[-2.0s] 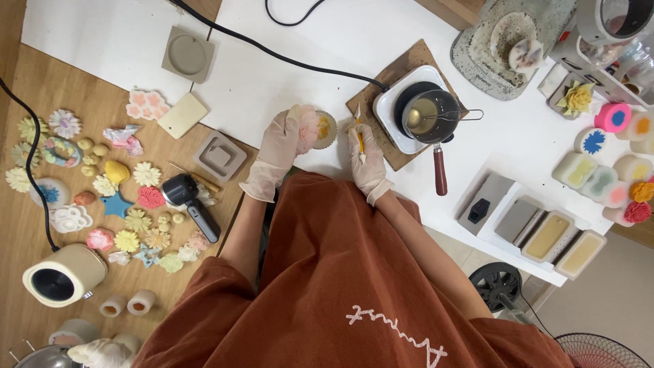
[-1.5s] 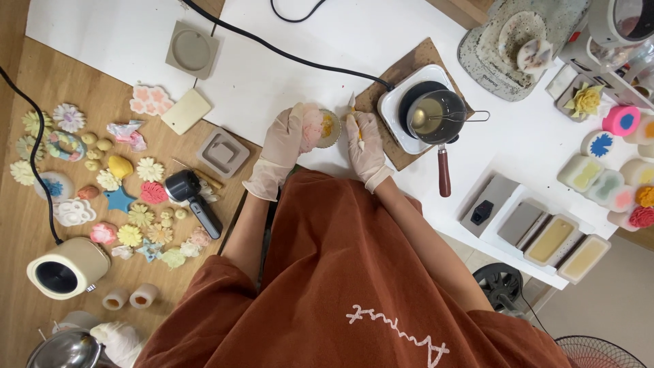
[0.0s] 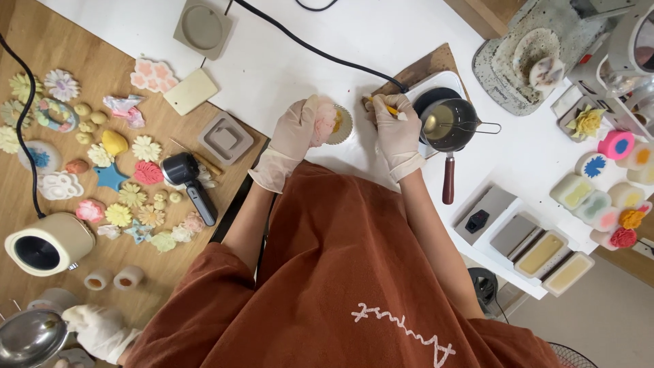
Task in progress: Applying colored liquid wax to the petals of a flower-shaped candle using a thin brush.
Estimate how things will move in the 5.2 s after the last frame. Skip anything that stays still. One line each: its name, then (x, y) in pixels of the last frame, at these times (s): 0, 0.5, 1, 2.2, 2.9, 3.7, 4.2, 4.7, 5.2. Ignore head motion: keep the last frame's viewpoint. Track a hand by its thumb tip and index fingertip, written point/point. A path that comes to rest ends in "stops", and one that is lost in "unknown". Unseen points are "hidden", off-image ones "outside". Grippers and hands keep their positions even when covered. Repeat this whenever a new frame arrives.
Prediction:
pink flower-shaped candle: (322, 121) (322, 122) (323, 122) (312, 111) (300, 136) (289, 167) (299, 159) (282, 165) (283, 162)
thin yellow-handled brush: (389, 108) (392, 97) (388, 105) (373, 120) (381, 124) (364, 131) (363, 149) (379, 162) (358, 161)
left hand: (312, 100)/(317, 103) (311, 103)/(315, 107) (312, 102)/(317, 107) (294, 89)/(312, 105) (283, 114)/(300, 125) (271, 149)/(289, 155) (280, 141)/(299, 149) (256, 152)/(281, 156) (257, 149)/(281, 152)
right hand: (377, 99)/(375, 102) (380, 88)/(378, 96) (376, 98)/(375, 103) (368, 124)/(375, 111) (380, 127)/(375, 117) (379, 142)/(365, 135) (353, 156)/(355, 148) (374, 161)/(365, 156) (354, 170)/(350, 159)

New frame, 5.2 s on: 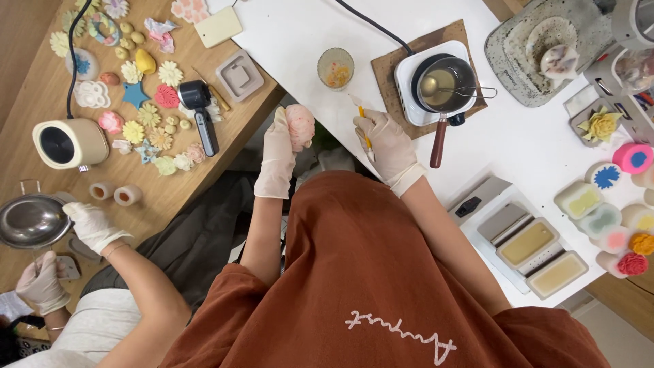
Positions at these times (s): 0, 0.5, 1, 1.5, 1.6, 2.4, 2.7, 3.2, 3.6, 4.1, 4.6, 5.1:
pink flower-shaped candle: (298, 127) (297, 130) (295, 133) (294, 135) (295, 136) (297, 132) (298, 132) (301, 134) (298, 132) (299, 129) (310, 122) (343, 123)
thin yellow-handled brush: (364, 125) (359, 120) (370, 120) (352, 106) (350, 107) (383, 101) (373, 101) (367, 101) (363, 108) (359, 69) (361, 85) (398, 122)
left hand: (279, 108)/(299, 119) (276, 112)/(296, 122) (275, 115)/(295, 124) (270, 119)/(290, 127) (272, 120)/(293, 129) (276, 115)/(296, 125) (276, 116)/(294, 127) (280, 117)/(298, 129) (277, 116)/(296, 128) (278, 111)/(299, 123) (288, 103)/(308, 114) (320, 98)/(350, 111)
right hand: (360, 133)/(357, 121) (355, 121)/(356, 109) (360, 117)/(358, 110) (344, 123)/(346, 104) (346, 122)/(344, 108) (362, 104)/(373, 108) (356, 113)/(360, 102) (356, 109)/(355, 103) (358, 116)/(356, 112) (351, 70)/(356, 67) (337, 91)/(354, 96) (373, 131)/(387, 137)

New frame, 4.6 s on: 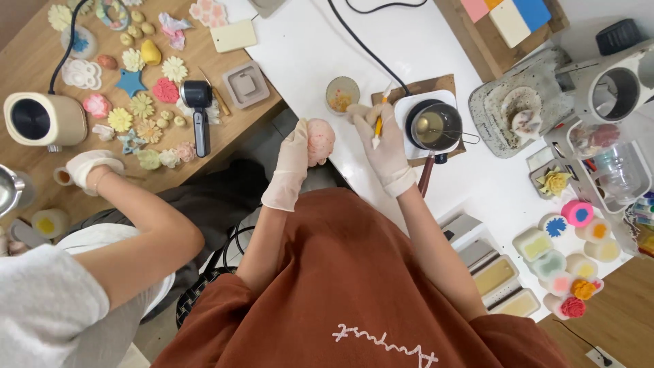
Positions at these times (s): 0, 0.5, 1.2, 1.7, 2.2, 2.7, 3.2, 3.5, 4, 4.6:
pink flower-shaped candle: (319, 141) (358, 148) (368, 158) (341, 134) (328, 125) (328, 119) (324, 121) (327, 124) (318, 124) (330, 115)
thin yellow-handled brush: (380, 117) (416, 156) (436, 168) (403, 140) (379, 184) (374, 179) (383, 180) (387, 180) (387, 178) (380, 181)
left hand: (301, 120)/(318, 133) (343, 122)/(365, 137) (358, 135)/(379, 153) (333, 114)/(348, 123) (319, 101)/(332, 112) (318, 96)/(330, 106) (314, 101)/(322, 103) (319, 101)/(329, 113) (312, 103)/(321, 111) (323, 96)/(327, 98)
right hand: (358, 118)/(373, 125) (392, 160)/(404, 167) (414, 175)/(426, 178) (383, 145)/(395, 151) (382, 178)/(374, 169) (371, 175)/(369, 165) (378, 175)/(373, 167) (385, 175)/(378, 166) (384, 172)/(372, 164) (373, 180)/(372, 173)

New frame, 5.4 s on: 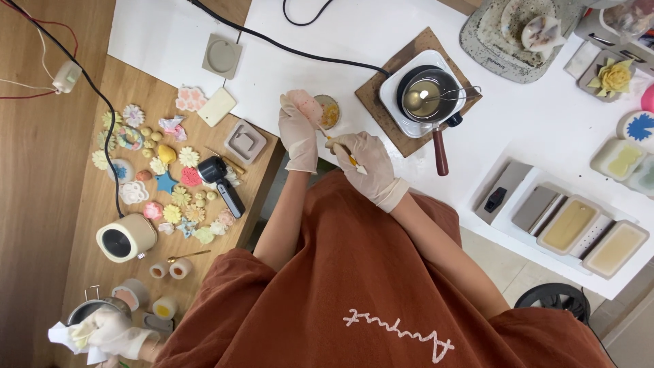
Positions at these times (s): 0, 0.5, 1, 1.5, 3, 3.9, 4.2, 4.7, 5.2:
pink flower-shaped candle: (304, 108) (304, 107) (306, 106) (305, 108) (302, 113) (309, 121) (311, 122) (319, 143) (332, 141)
thin yellow-handled brush: (343, 150) (355, 143) (349, 146) (354, 141) (352, 141) (339, 115) (336, 115) (341, 133) (356, 122)
left hand: (285, 97)/(297, 98) (288, 97)/(296, 99) (286, 95)/(299, 98) (287, 96)/(297, 99) (281, 104)/(299, 107) (296, 110)/(314, 116) (294, 114)/(312, 119) (303, 127)/(321, 127) (320, 123)/(343, 119)
right hand: (338, 149)/(332, 145) (346, 140)/(340, 137) (342, 141)/(336, 139) (345, 139)/(338, 137) (347, 136)/(338, 134) (320, 129)/(330, 111) (321, 130)/(327, 117) (328, 153)/(330, 135) (340, 144)/(342, 118)

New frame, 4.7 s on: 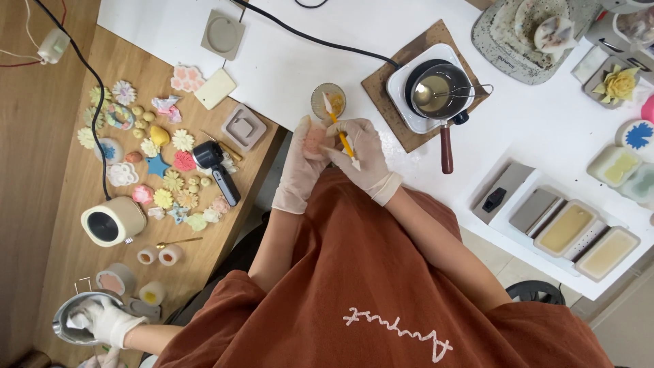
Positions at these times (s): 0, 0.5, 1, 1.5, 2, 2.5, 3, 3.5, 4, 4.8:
pink flower-shaped candle: (318, 141) (332, 141) (324, 131) (326, 132) (324, 134) (310, 105) (315, 108) (311, 106) (314, 108) (323, 105)
thin yellow-handled brush: (341, 134) (358, 125) (362, 128) (361, 126) (357, 130) (363, 136) (348, 147) (345, 145) (346, 145) (354, 142)
left hand: (301, 123)/(320, 124) (320, 121)/(343, 118) (314, 115)/(334, 111) (323, 121)/(335, 113) (311, 113)/(334, 114) (290, 94)/(309, 95) (298, 86)/(314, 88) (296, 92)/(305, 85) (305, 88)/(312, 98) (319, 89)/(325, 104)
right hand: (327, 153)/(330, 135) (340, 145)/(345, 119) (332, 144)/(345, 121) (334, 145)/(349, 120) (335, 144)/(345, 125) (357, 133)/(351, 118) (341, 141)/(331, 136) (339, 144)/(331, 136) (338, 142)/(328, 135) (346, 136)/(334, 132)

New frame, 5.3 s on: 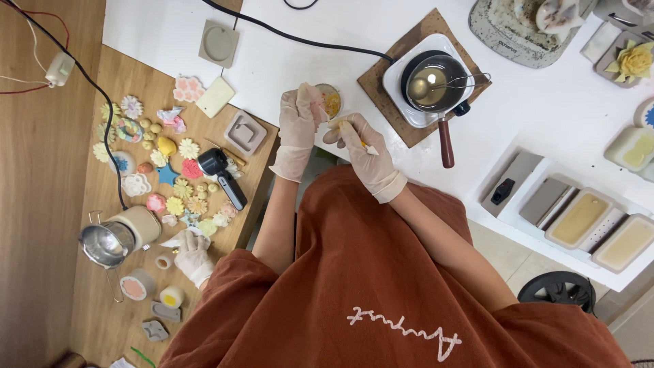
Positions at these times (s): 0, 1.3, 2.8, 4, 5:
pink flower-shaped candle: (317, 105) (317, 106) (306, 112) stops
left hand: (303, 88)/(311, 99) (307, 91)/(314, 100) (290, 89)/(309, 104) (281, 85)/(305, 102) (286, 85)/(308, 106)

